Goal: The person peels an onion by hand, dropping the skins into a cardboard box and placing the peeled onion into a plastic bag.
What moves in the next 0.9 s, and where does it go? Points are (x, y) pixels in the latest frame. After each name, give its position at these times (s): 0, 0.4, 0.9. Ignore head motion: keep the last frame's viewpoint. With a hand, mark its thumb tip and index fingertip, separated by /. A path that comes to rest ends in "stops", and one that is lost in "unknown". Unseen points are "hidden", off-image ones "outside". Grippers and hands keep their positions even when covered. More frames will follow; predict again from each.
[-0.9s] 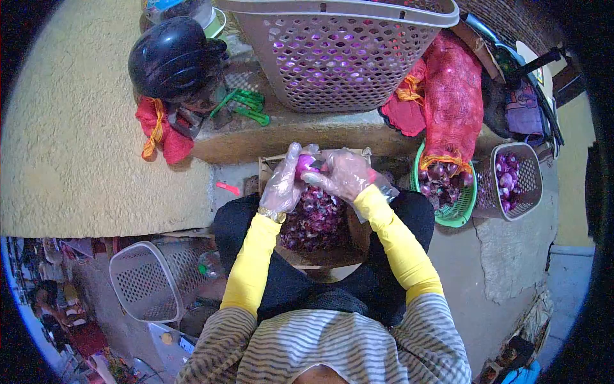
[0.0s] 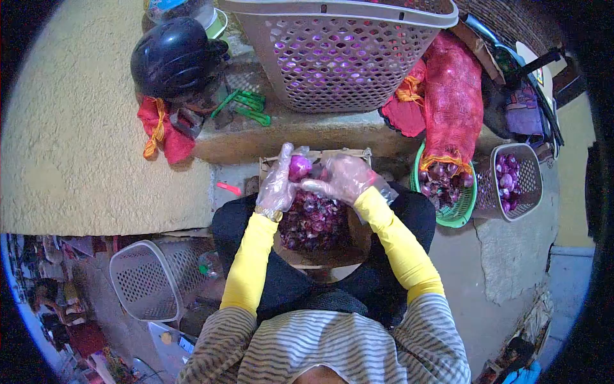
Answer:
right hand: (304, 190)/(322, 173) (302, 181)/(320, 164) (303, 177)/(325, 178)

